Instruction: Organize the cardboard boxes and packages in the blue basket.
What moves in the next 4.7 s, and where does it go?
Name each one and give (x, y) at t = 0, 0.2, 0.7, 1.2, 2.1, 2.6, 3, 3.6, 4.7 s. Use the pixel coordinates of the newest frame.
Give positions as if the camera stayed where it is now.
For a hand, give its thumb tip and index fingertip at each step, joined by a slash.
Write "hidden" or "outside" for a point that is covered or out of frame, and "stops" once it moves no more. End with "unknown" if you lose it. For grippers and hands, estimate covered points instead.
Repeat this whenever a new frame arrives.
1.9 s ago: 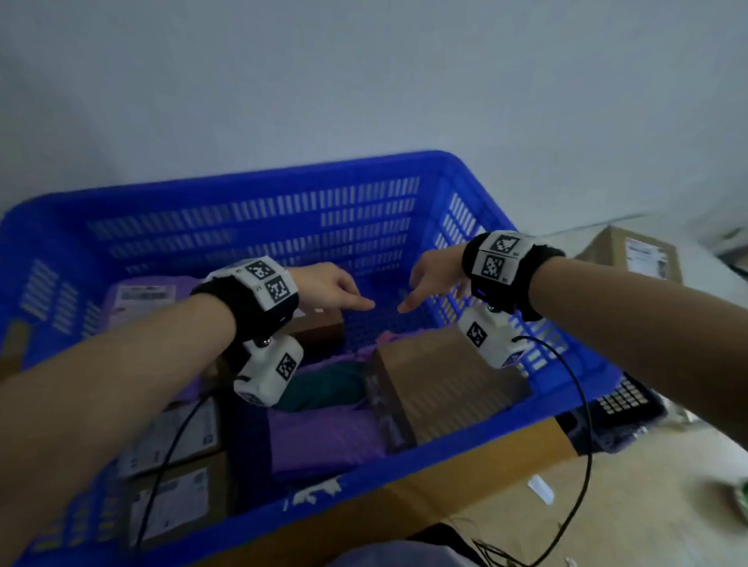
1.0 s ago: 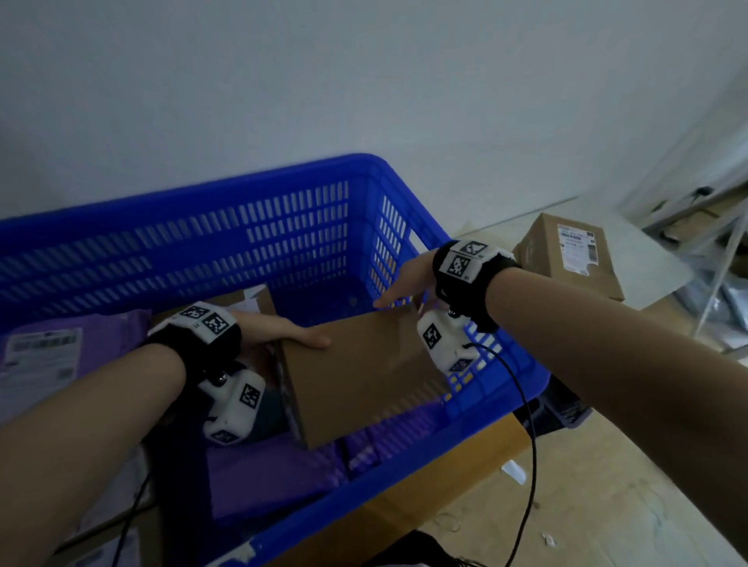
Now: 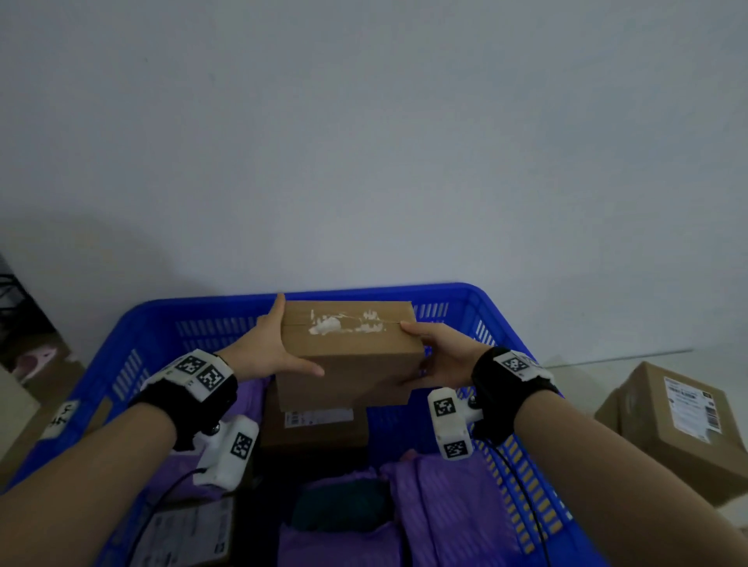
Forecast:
brown cardboard box with white label: (347, 351) (339, 356) (343, 372) (328, 379) (315, 385) (315, 374) stops
purple mailer with white label: (460, 509) (460, 509) (460, 509) (460, 509) (460, 509) (460, 509) (461, 520) (448, 463) (443, 359)
left hand: (328, 368)/(281, 295) (293, 307)/(311, 326) (279, 370)/(283, 348) (276, 398)/(271, 384) (273, 390)/(263, 369) (400, 446)/(402, 437) (431, 465)/(433, 446) (428, 415)/(428, 416) (414, 376)/(416, 373)
right hand: (399, 326)/(396, 341) (396, 339)/(390, 343) (411, 348)/(392, 359) (381, 380)/(386, 353) (364, 378)/(368, 381) (431, 442)/(425, 435) (454, 470)/(449, 459) (458, 429)/(449, 418) (450, 379)/(461, 362)

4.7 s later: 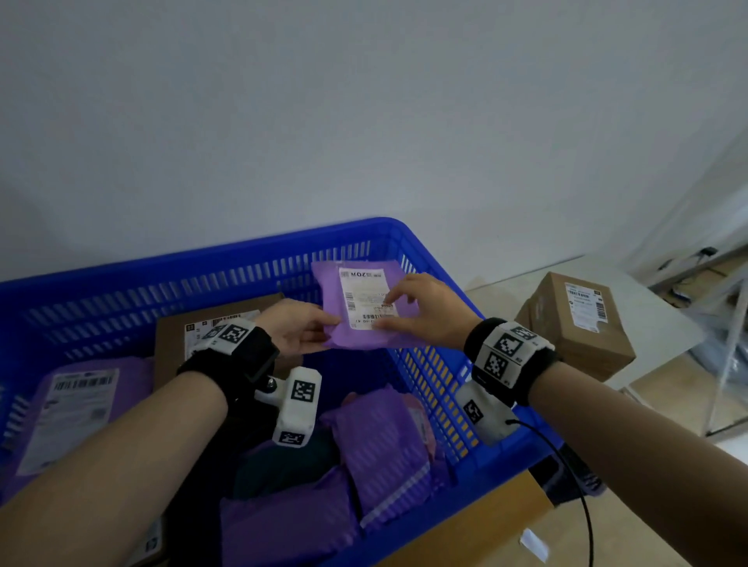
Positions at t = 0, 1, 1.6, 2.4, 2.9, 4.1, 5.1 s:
purple mailer with white label: (366, 303) (338, 260) (359, 288) (343, 327) (353, 332) (363, 358) (363, 358)
purple mailer with white label: (380, 450) (380, 450) (380, 450) (380, 450) (380, 450) (386, 415) (358, 334)
left hand: (340, 324)/(342, 321) (301, 259)/(262, 221) (342, 329)/(327, 299) (349, 372)/(318, 341) (354, 376)/(332, 352) (358, 396)/(355, 391) (342, 297)/(341, 316)
right hand: (377, 322)/(387, 301) (383, 247)/(368, 233) (402, 297)/(402, 277) (370, 355)/(374, 335) (373, 369)/(382, 348) (380, 381)/(366, 372) (379, 322)/(368, 308)

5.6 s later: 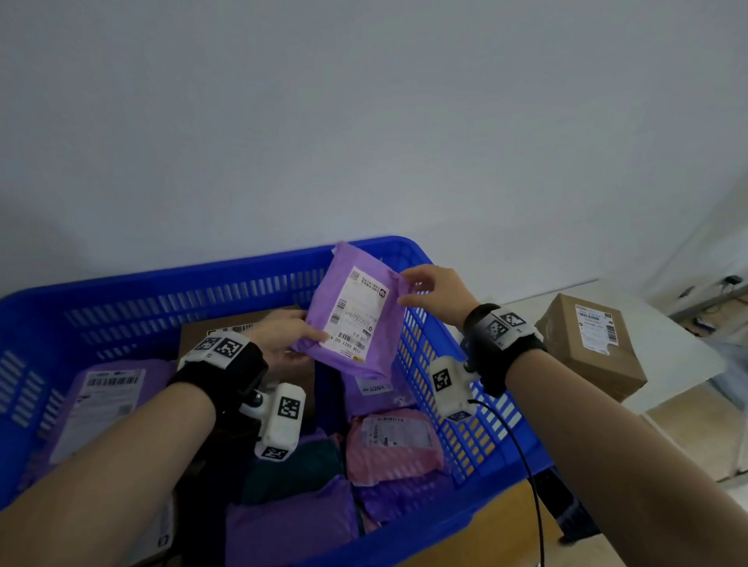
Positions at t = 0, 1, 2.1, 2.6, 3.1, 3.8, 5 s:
purple mailer with white label: (355, 311) (360, 299) (364, 353) (364, 351) (362, 362) (371, 391) (371, 391)
pink mailer with white label: (394, 445) (394, 445) (394, 445) (394, 445) (394, 445) (387, 445) (360, 347)
left hand: (328, 340)/(328, 327) (316, 306)/(283, 276) (369, 389)/(346, 361) (366, 385)/(338, 363) (355, 405)/(330, 392) (361, 444)/(349, 451) (329, 353)/(326, 323)
right hand: (399, 300)/(401, 276) (386, 300)/(392, 293) (374, 361)/(391, 330) (374, 371)/(377, 336) (378, 376)/(382, 348) (410, 428)/(413, 426) (391, 350)/(408, 347)

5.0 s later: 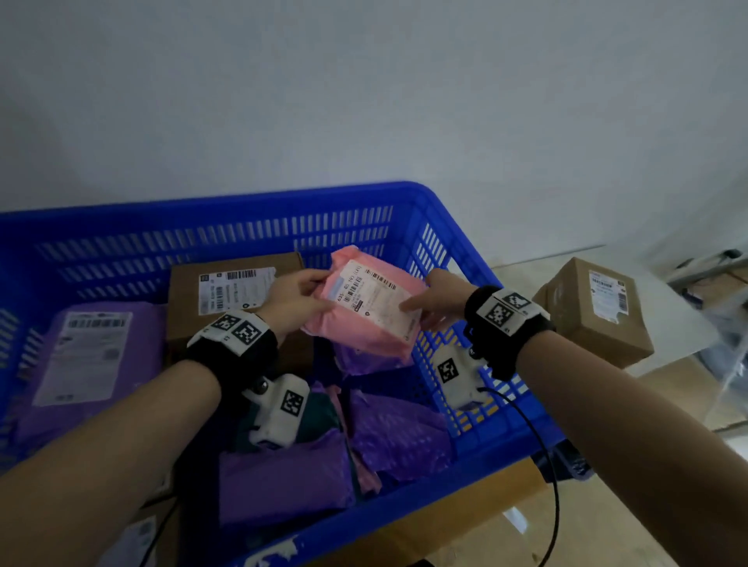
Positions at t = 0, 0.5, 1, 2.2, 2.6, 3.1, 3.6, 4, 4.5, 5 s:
pink mailer with white label: (367, 303) (345, 277) (358, 259) (360, 315) (359, 315) (373, 302) stops
narrow purple mailer: (286, 480) (286, 480) (286, 480) (286, 480) (286, 480) (286, 480) (290, 481) (271, 447) (251, 355) (230, 273)
left hand: (334, 308)/(331, 274) (309, 266)/(317, 218) (324, 256)/(323, 243) (347, 339)/(336, 334) (346, 364)/(349, 348) (286, 428)/(295, 417) (286, 455)/(298, 432) (279, 410)/(287, 405) (221, 379)/(240, 344) (254, 310)/(231, 267)
right hand: (400, 308)/(418, 306) (391, 269)/(393, 230) (408, 260)/(407, 233) (380, 311)/(380, 283) (377, 311)/(385, 283) (326, 411)/(323, 399) (336, 438)/(329, 432) (304, 394)/(295, 395) (273, 291)/(256, 283) (259, 195)/(251, 186)

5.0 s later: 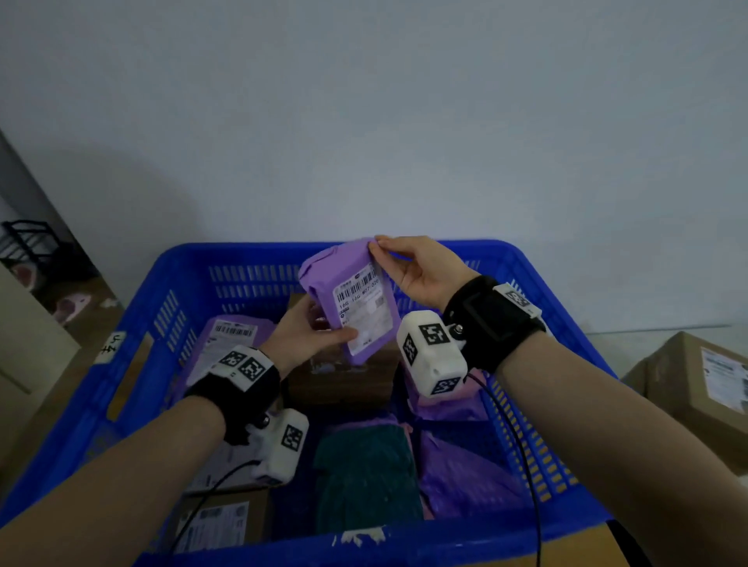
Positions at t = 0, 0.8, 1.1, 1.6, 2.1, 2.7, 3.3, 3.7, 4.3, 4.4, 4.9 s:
narrow purple mailer: (351, 298) (470, 297) (459, 317) (430, 332) (427, 340) (414, 344) stops
dark green mailer: (368, 477) (368, 477) (368, 477) (368, 477) (368, 477) (368, 477) (364, 479) (364, 476) (357, 429) (347, 420) (337, 295)
left hand: (359, 332)/(343, 297) (441, 318)/(435, 303) (443, 368)/(426, 333) (413, 408)/(408, 371) (409, 410)/(407, 380) (353, 426)/(356, 416) (329, 452)/(332, 430) (329, 446)/(334, 428) (326, 377)/(315, 365) (318, 359)/(310, 354) (277, 274)/(274, 279)
right hand: (380, 242)/(376, 234) (484, 321)/(484, 293) (471, 339)/(471, 311) (437, 367)/(430, 344) (434, 376)/(435, 358) (422, 410)/(414, 401) (390, 445)/(398, 434) (393, 440)/(391, 432) (394, 385)/(391, 383) (396, 376)/(391, 374) (400, 292)/(394, 283)

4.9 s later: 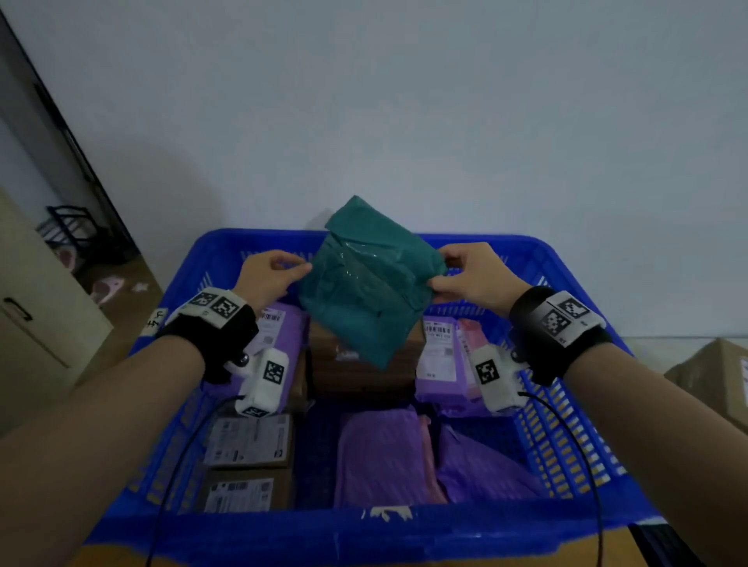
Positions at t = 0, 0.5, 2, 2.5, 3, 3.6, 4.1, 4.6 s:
dark green mailer: (370, 281) (373, 284) (473, 278) (483, 339) (462, 347) stops
plain purple mailer: (383, 458) (383, 458) (383, 458) (383, 458) (383, 458) (383, 458) (406, 403) (391, 403)
left hand: (309, 260)/(306, 265) (337, 269)/(337, 282) (439, 312)/(430, 301) (454, 374)/(446, 354) (437, 373)/(438, 341) (408, 391)/(413, 385) (359, 427)/(343, 404) (351, 447)/(336, 429)
right hand: (430, 282)/(424, 273) (429, 305)/(417, 294) (513, 268)/(513, 254) (510, 340)/(526, 298) (478, 360)/(489, 339) (466, 352)/(470, 344) (420, 440)/(422, 429) (409, 440)/(408, 436)

